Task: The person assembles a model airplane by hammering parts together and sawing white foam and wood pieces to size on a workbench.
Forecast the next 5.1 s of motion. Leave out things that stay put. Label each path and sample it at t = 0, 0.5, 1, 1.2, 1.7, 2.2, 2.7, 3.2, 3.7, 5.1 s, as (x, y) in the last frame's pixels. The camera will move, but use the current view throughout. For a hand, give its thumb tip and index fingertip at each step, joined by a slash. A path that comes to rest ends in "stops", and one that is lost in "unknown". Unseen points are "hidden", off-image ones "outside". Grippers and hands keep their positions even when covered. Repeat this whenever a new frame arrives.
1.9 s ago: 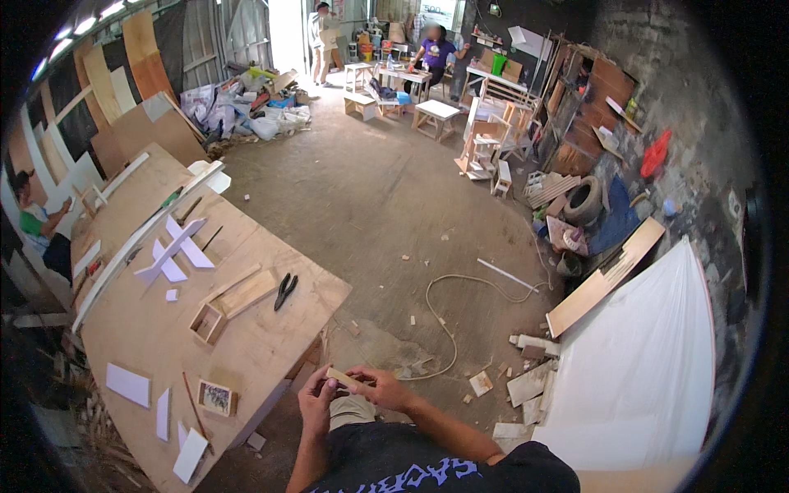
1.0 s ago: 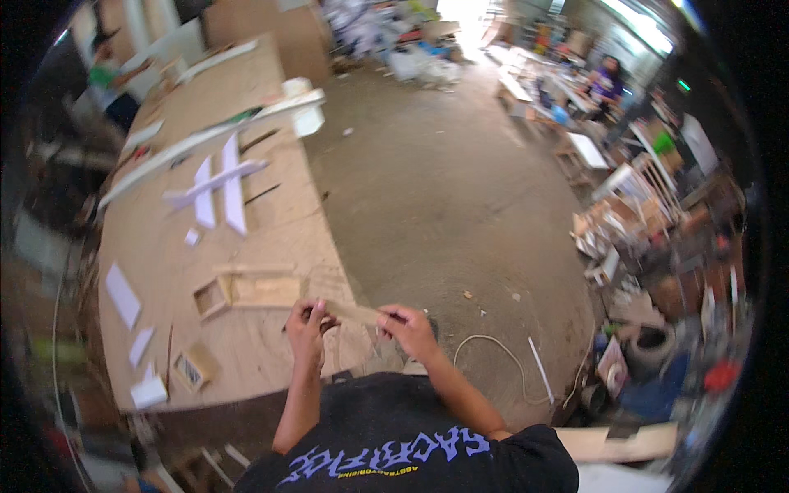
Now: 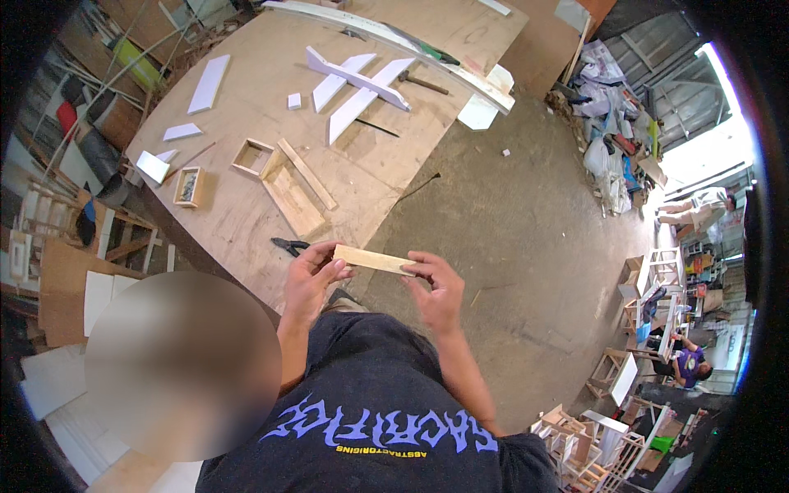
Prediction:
short flat wooden strip: (374, 260) (367, 237) (368, 199) (374, 196) (363, 193) (363, 193) (363, 193) hidden hidden hidden
left hand: (340, 260)/(341, 242) (340, 248)/(339, 243) (386, 255)/(382, 252) (405, 268)/(400, 265) (437, 309)/(428, 305) (462, 389)/(454, 385) (402, 435)/(397, 429) (341, 470)/(339, 465) (258, 468)/(259, 463) (190, 397)/(195, 395)
right hand: (407, 276)/(409, 263) (393, 232)/(389, 224) (388, 201)/(380, 194) (397, 202)/(389, 192) (432, 245)/(424, 241) (445, 327)/(435, 325) (378, 394)/(369, 390) (322, 436)/(316, 432) (247, 433)/(242, 425) (196, 356)/(198, 351)

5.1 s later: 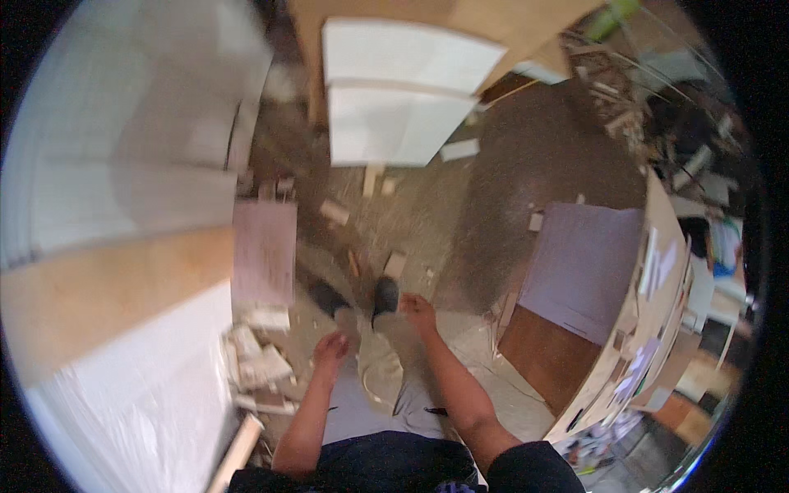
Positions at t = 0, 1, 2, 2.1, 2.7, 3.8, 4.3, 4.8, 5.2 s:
left hand: (341, 336)/(340, 331) (598, 152)/(590, 147) (638, 70)/(634, 69) (641, 68)/(637, 67) (623, 61)/(620, 66) (598, 82)/(593, 84) (590, 75)/(585, 77) (590, 79)/(585, 81) (585, 79)/(579, 82)
right hand: (399, 303)/(402, 295) (614, 184)/(611, 176) (647, 110)/(643, 109) (649, 106)/(645, 105) (639, 94)/(634, 95) (565, 78)/(568, 73) (584, 66)/(583, 66) (566, 75)/(564, 67) (576, 85)/(573, 82)

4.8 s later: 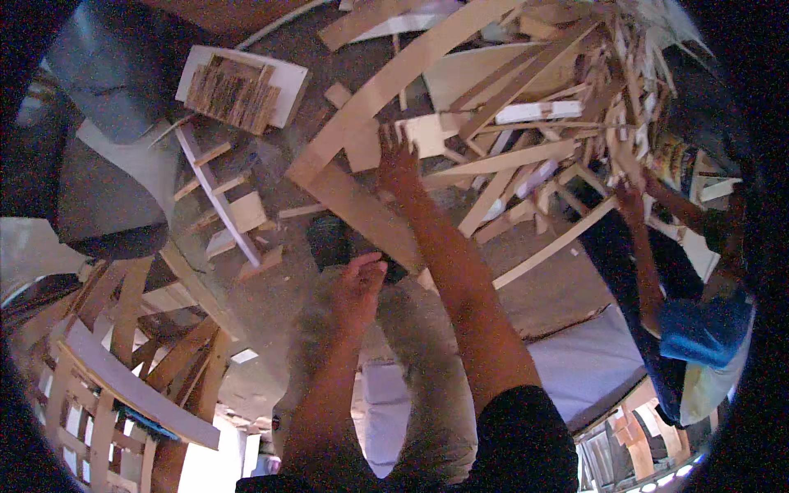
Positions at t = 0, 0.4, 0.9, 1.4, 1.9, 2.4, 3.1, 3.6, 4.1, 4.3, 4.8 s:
white-faced rectangular plywood board: (394, 141) (382, 183) (443, 462) hidden hidden outside outside outside outside stops
left hand: (382, 266)/(376, 258) (368, 266)/(365, 257) (397, 441)/(387, 396) unknown
right hand: (387, 155)/(386, 128) (411, 186)/(407, 172) (456, 440)/(472, 379) unknown

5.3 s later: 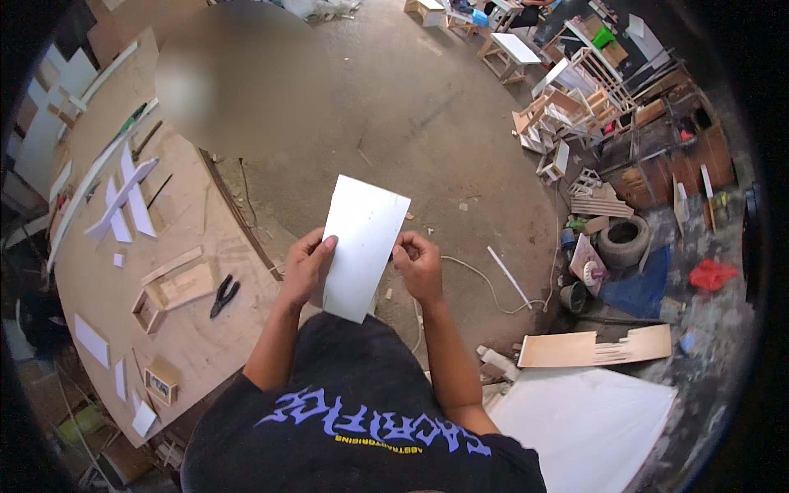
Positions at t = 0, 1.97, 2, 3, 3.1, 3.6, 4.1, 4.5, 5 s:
white-faced rectangular plywood board: (362, 246) (175, 127) (174, 127) (257, 139) (268, 149) (290, 231) (298, 316) (267, 350) (264, 304)
hand saw with green handle: (128, 124) (128, 124) (128, 124) (146, 151) (158, 157) (186, 274) (203, 336) (164, 313) (277, 206)
left hand: (333, 244)/(341, 241) (166, 138)/(169, 139) (166, 137)/(169, 139) (268, 141)/(274, 153) (277, 154)/(285, 166) (299, 251)/(303, 258) (300, 339)/(304, 342) (261, 368)/(261, 369) (255, 312)/(237, 314)
right hand: (394, 255)/(394, 258) (169, 101)/(165, 101) (164, 105)/(159, 105) (183, 116)/(180, 115) (195, 125)/(193, 124) (237, 234)/(220, 243) (241, 305)/(233, 305) (214, 318)/(205, 305) (300, 257)/(293, 240)

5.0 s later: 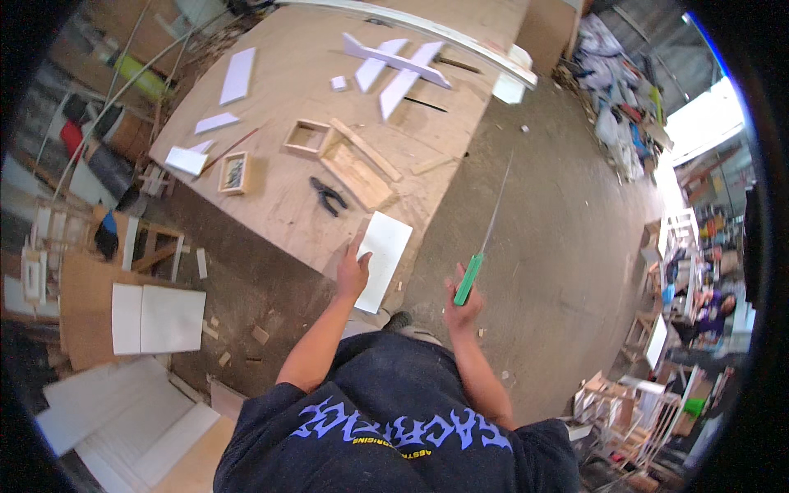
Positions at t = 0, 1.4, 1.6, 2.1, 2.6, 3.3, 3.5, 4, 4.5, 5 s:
hand saw with green handle: (483, 244) (431, 257) (428, 250) (431, 247) (434, 248) (418, 279) (421, 282) stops
left hand: (369, 255)/(359, 237) (411, 258)/(416, 231) stops
right hand: (447, 284)/(460, 272) (413, 296)/(407, 305) (410, 289)/(404, 299) (416, 287)/(408, 298) (417, 292)/(410, 301) (389, 303)/(405, 299) stops

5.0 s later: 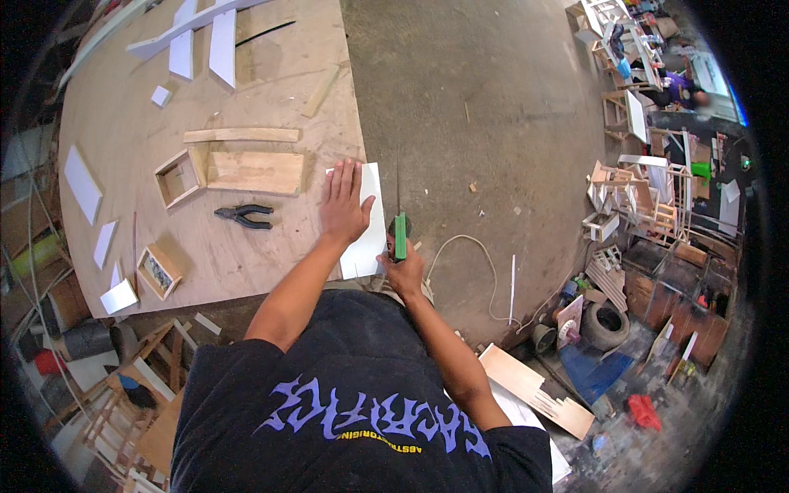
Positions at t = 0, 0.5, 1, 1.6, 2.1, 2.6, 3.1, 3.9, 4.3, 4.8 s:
hand saw with green handle: (399, 210) (397, 210) (419, 208) (389, 185) (389, 195) (387, 193) (387, 191) (390, 183) (394, 184) (423, 169)
right hand: (380, 258)/(390, 237) (379, 257)/(389, 237) (403, 251)/(410, 251) (402, 218)/(401, 234) (391, 232)/(393, 249) (389, 230)/(393, 248) (392, 225)/(394, 241) (402, 221)/(405, 240) (407, 213)/(410, 233) (438, 222)/(436, 242)

